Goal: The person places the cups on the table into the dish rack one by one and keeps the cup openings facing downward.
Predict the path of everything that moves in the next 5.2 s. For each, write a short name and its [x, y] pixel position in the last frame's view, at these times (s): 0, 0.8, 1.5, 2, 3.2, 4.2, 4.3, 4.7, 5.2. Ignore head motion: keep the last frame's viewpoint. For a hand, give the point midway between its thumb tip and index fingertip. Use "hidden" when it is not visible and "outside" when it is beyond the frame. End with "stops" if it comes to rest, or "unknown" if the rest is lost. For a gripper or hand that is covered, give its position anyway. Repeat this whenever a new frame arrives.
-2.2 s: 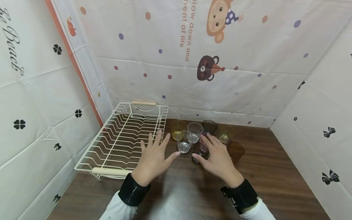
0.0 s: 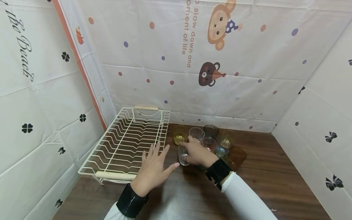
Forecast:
clear smooth glass cup: [184, 155] [191, 141] [191, 140] [192, 141] [189, 146] [164, 128] [160, 126] [155, 121] [158, 118]
left hand: [174, 156] [173, 155] [178, 156] [181, 156] [189, 147] [161, 128] [158, 125] [155, 119] [158, 116]
right hand: [181, 153] [194, 140] [200, 137] [202, 138] [195, 140] [214, 148] [218, 148] [229, 150] [228, 152]

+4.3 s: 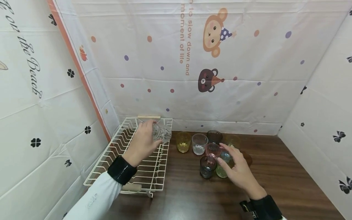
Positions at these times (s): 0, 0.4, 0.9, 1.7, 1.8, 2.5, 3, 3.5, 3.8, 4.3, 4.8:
clear smooth glass cup: [160, 133] [156, 129] [160, 125] [161, 124] [161, 124] [162, 123] [162, 123] [161, 123] [158, 123] stops
left hand: [159, 132] [157, 127] [160, 124] [160, 122] [160, 121] [160, 121] [160, 121] [156, 116] [159, 115] [170, 125] [174, 137]
right hand: [220, 152] [231, 154] [230, 157] [245, 156] [248, 156] [244, 157] [238, 156] [224, 156] [211, 160] [201, 165] [201, 168]

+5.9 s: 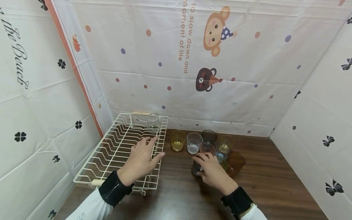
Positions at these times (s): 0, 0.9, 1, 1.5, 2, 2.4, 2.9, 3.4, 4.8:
smoky gray glass cup: [198, 167] [198, 153] [199, 152] [202, 150] [203, 150] [200, 152] [194, 157] [194, 158] [183, 148]
left hand: [161, 146] [163, 145] [164, 145] [166, 147] [167, 147] [175, 146] [194, 152] [197, 155] [184, 143]
right hand: [196, 167] [202, 152] [204, 151] [212, 149] [213, 149] [210, 150] [204, 154] [202, 154] [198, 155]

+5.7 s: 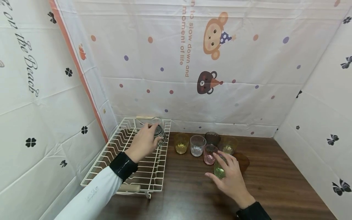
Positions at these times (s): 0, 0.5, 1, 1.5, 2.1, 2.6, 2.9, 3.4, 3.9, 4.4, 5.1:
left hand: [161, 130] [158, 136] [157, 135] [157, 134] [156, 133] [156, 133] [156, 132] [155, 132] [157, 134] [161, 142] [160, 150]
right hand: [211, 166] [215, 165] [216, 166] [218, 167] [219, 167] [219, 167] [217, 166] [217, 162] [208, 147] [196, 141] [193, 144]

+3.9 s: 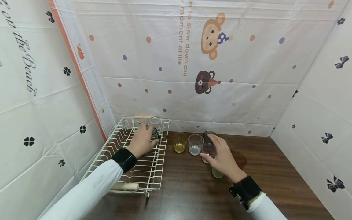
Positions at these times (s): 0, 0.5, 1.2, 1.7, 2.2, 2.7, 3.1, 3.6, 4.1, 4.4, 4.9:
left hand: [156, 133] [159, 141] [159, 149] [159, 150] [159, 150] [158, 149] [158, 147] [158, 146] [158, 146] [161, 146] [165, 146]
right hand: [206, 146] [194, 140] [191, 143] [192, 143] [192, 145] [192, 144] [192, 141] [197, 137] [201, 139] [206, 139] [207, 142]

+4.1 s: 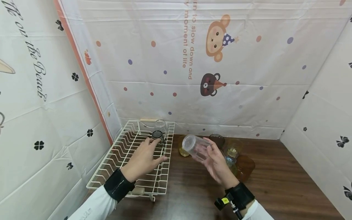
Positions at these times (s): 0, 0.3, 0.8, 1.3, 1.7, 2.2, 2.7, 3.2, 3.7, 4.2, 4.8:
clear textured glass cup: [196, 147] [202, 146] [203, 148] [201, 151] [197, 157] [198, 161] [197, 161] [192, 156] [184, 153] [172, 151] [157, 153]
left hand: [163, 149] [166, 150] [170, 149] [184, 152] [197, 155] [202, 158] [200, 158] [196, 153] [187, 149] [175, 146] [162, 147]
right hand: [207, 142] [212, 142] [213, 145] [210, 148] [205, 151] [204, 153] [202, 153] [201, 149] [206, 142] [214, 136] [216, 144]

